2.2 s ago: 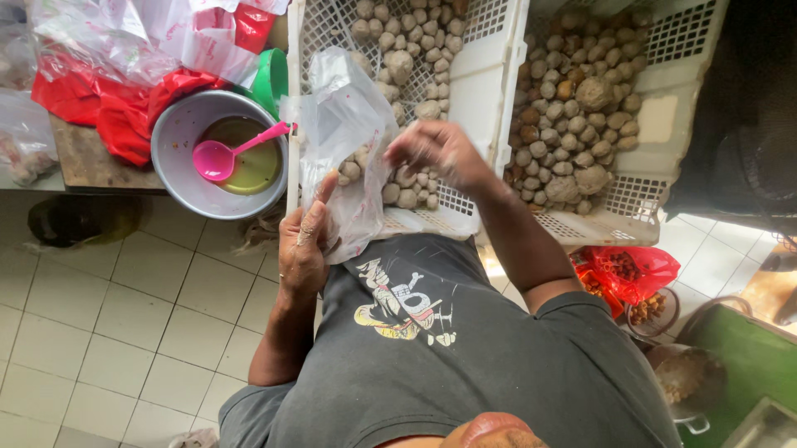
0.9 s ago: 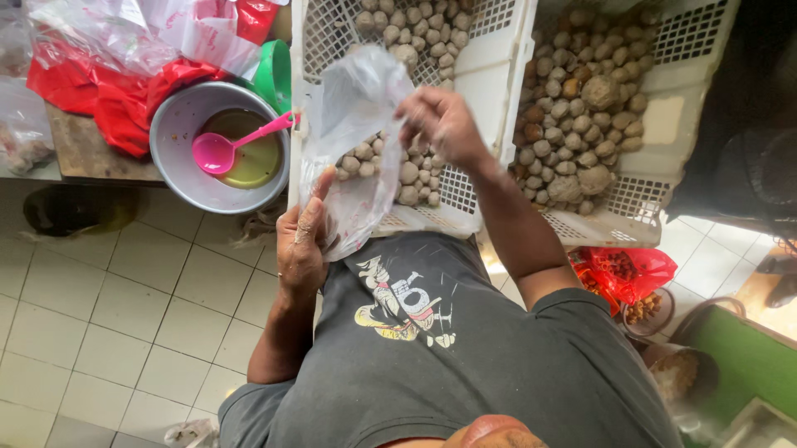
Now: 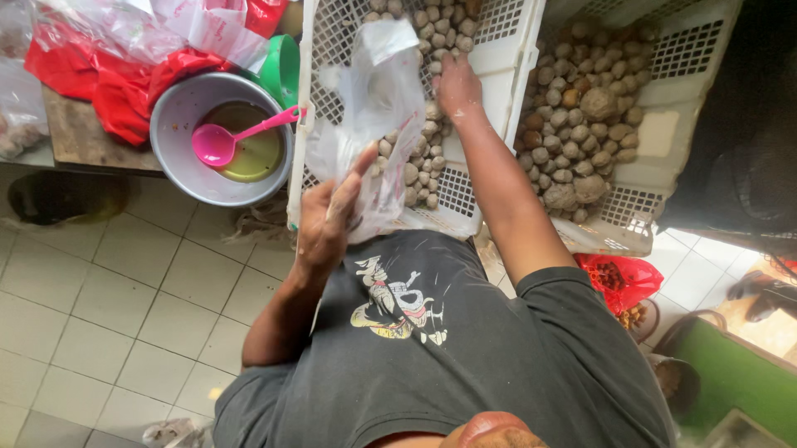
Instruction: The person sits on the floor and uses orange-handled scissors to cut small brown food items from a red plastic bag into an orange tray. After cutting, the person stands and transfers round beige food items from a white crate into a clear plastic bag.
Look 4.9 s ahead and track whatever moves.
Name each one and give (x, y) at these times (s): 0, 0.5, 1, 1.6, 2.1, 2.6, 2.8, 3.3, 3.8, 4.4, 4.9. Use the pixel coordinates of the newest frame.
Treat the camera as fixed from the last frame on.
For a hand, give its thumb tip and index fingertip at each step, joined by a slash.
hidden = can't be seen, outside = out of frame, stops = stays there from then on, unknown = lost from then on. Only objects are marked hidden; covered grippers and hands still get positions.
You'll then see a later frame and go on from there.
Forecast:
clear plastic bag: (371, 137) (378, 137) (374, 143) (365, 146) (369, 135) (360, 140) (370, 135) (358, 143) (365, 129) (343, 141) (348, 141)
left hand: (355, 177)/(369, 149) (348, 172)/(365, 148) (358, 195)/(371, 167) (330, 206)/(341, 181) (335, 197)/(344, 169) (329, 199)/(339, 175) (341, 187)/(354, 163) (315, 199)/(330, 177) (332, 175)/(348, 152) (297, 185)/(316, 163) (321, 189)/(332, 161)
right hand: (425, 64)/(436, 34) (419, 51)/(426, 7) (392, 171)/(379, 159) (425, 72)/(423, 38) (370, 160)/(363, 147) (420, 47)/(424, 16) (441, 18)/(433, 10) (407, 19)/(409, 14) (416, 12)/(424, 6) (403, 41)/(403, 30) (392, 65)/(387, 65)

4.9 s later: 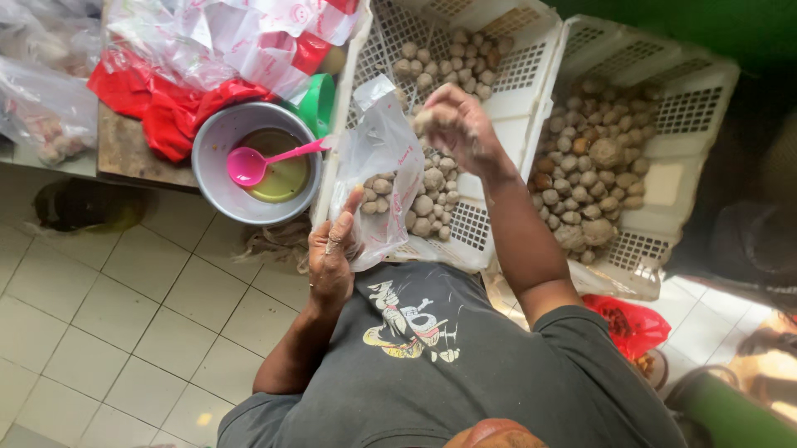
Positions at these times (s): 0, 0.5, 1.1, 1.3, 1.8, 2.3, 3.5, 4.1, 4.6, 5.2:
round beige meatball: hidden hidden hidden hidden hidden hidden (452, 154) (382, 225) hidden hidden
left hand: (347, 217)/(358, 191) (323, 231)/(338, 211) (326, 219)/(341, 196) (316, 225)/(336, 212) (346, 223)/(360, 203) (331, 221)/(348, 204) (328, 238)/(348, 219) (349, 247)/(367, 223) (352, 250)/(369, 230) (354, 241)/(372, 219)
right hand: (423, 110)/(418, 110) (411, 79)/(417, 58) (390, 180)/(391, 176) (426, 69)/(426, 65) (420, 76)/(418, 69) (424, 75)/(419, 80) (441, 173)/(445, 154) (394, 232)/(387, 215) (441, 202)/(442, 187) (393, 207)/(395, 196)

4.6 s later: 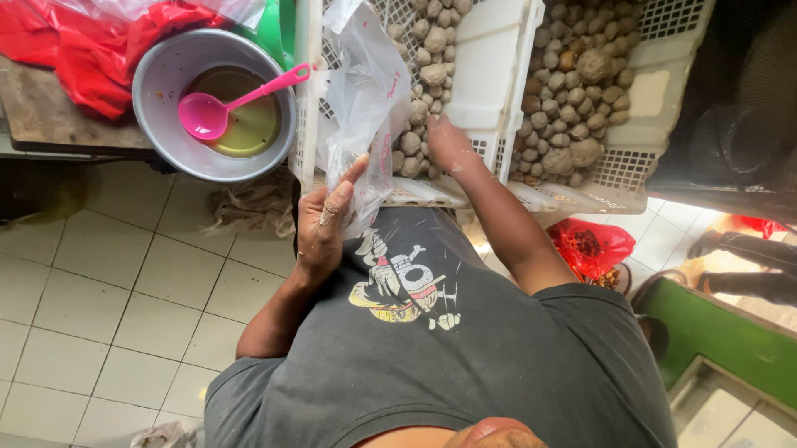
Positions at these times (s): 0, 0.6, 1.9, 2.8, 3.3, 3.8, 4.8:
left hand: (346, 189)/(361, 166) (348, 177)/(363, 152) (358, 176)/(375, 153) (351, 171)/(373, 150) (332, 176)/(351, 152) (336, 175)/(356, 153) (356, 180)/(373, 157)
right hand: (426, 133)/(426, 117) (387, 134)/(385, 123) (382, 133)/(377, 127) (427, 109)/(425, 108) (439, 79)/(439, 86) (427, 108)/(426, 94) (427, 4)/outside

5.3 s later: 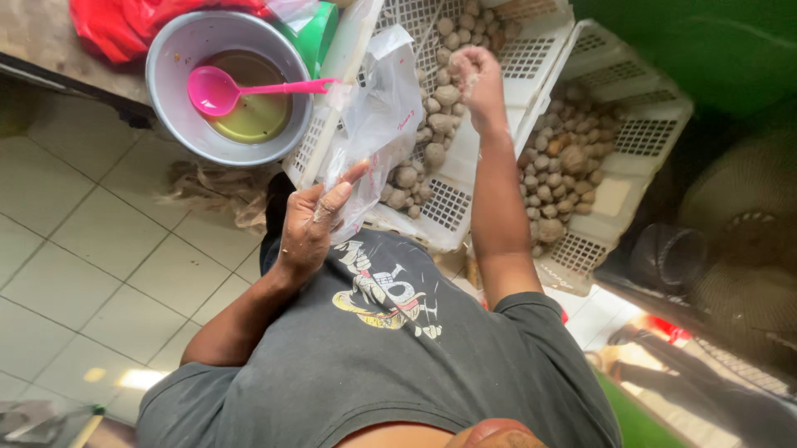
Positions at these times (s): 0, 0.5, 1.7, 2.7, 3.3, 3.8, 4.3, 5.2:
clear plastic bag: (376, 131) (422, 131) (404, 148) (402, 154) (402, 159) (400, 157) (388, 160) (383, 157)
left hand: (346, 189)/(363, 168) (410, 172)/(429, 152) (379, 178)/(392, 160) (352, 185)/(367, 167) (338, 177)/(354, 159) (352, 174)/(368, 156) (330, 172)/(347, 153) (324, 162)/(343, 143)
right hand: (451, 48)/(449, 45) (396, 187)/(409, 152) (501, 117)/(488, 100) (471, 61)/(465, 43) (464, 30)/(486, 11) (470, 88)/(456, 74) (449, 56)/(450, 52) (447, 82)/(440, 74)

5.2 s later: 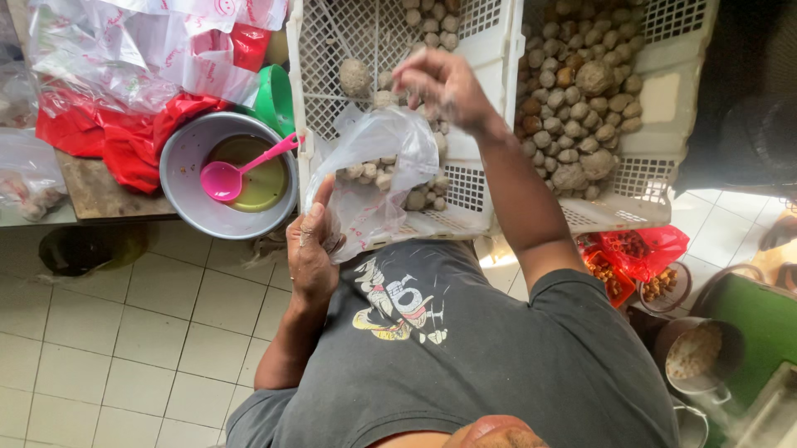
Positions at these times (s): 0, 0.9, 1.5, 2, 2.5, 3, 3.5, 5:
clear plastic bag: (371, 177) (376, 175) (372, 175) (378, 168) (376, 174) (373, 177) (372, 178) (385, 162)
left hand: (319, 207)/(333, 180) (335, 199)/(349, 172) (326, 212)/(341, 187) (339, 203)/(354, 176) (327, 212)/(339, 186) (334, 200)/(349, 174) (329, 209)/(342, 183) (333, 200)/(344, 174)
right hand: (401, 79)/(393, 74) (400, 136)/(397, 135) (397, 62)/(396, 35) (390, 187)/(384, 166) (428, 38)/(427, 1) (371, 197)/(366, 168) (405, 46)/(416, 20) (413, 48)/(409, 27)

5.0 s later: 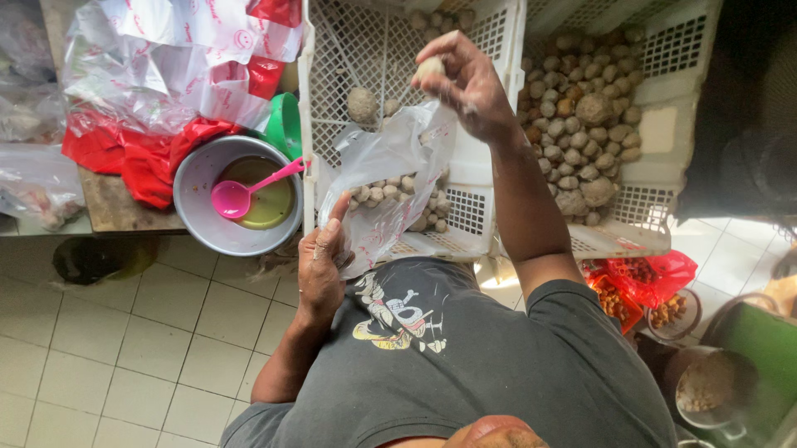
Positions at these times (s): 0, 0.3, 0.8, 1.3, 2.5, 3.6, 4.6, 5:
clear plastic bag: (386, 189) (373, 195) (375, 191) (375, 196) (370, 193) (373, 190) stops
right hand: (413, 88)/(411, 68) (376, 195)/(364, 170) (433, 63)/(445, 10) (376, 199)/(371, 170) (388, 157)/(381, 149) (410, 77)/(420, 58) (422, 79)/(424, 70) (411, 62)/(418, 62)

